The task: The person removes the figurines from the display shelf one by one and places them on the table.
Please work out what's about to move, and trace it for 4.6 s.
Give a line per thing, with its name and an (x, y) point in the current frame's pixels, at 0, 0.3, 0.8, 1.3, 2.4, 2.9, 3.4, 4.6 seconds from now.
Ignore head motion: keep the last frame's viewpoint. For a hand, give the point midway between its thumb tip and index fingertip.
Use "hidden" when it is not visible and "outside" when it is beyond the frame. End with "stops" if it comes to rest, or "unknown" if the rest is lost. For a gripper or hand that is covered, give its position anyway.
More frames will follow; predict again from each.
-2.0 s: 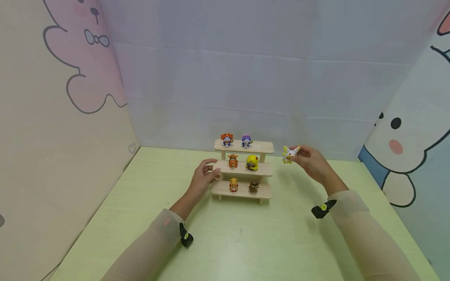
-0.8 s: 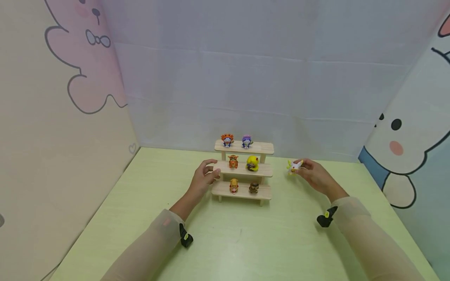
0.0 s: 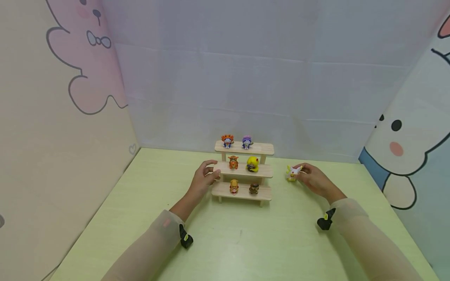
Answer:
right hand: (293, 172) (293, 172) (293, 172) (294, 170) (294, 154) (285, 149) (273, 142) (253, 139)

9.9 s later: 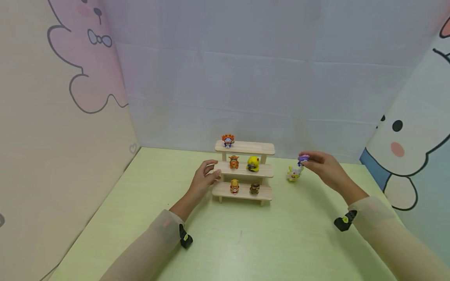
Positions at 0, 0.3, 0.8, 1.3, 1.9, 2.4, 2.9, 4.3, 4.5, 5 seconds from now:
purple figurine: hidden (309, 162) (314, 168) (313, 172) (309, 177) stops

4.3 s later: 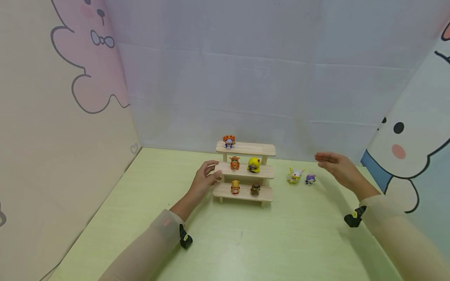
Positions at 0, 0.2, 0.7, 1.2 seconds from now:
right hand: (316, 158) (312, 154) (294, 146) (275, 142)

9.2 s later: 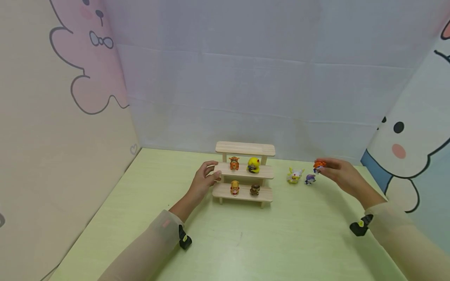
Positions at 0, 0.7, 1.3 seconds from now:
white figurine with orange-red headdress: (320, 166) (326, 175) (326, 181)
right hand: (317, 164) (324, 173) (323, 179)

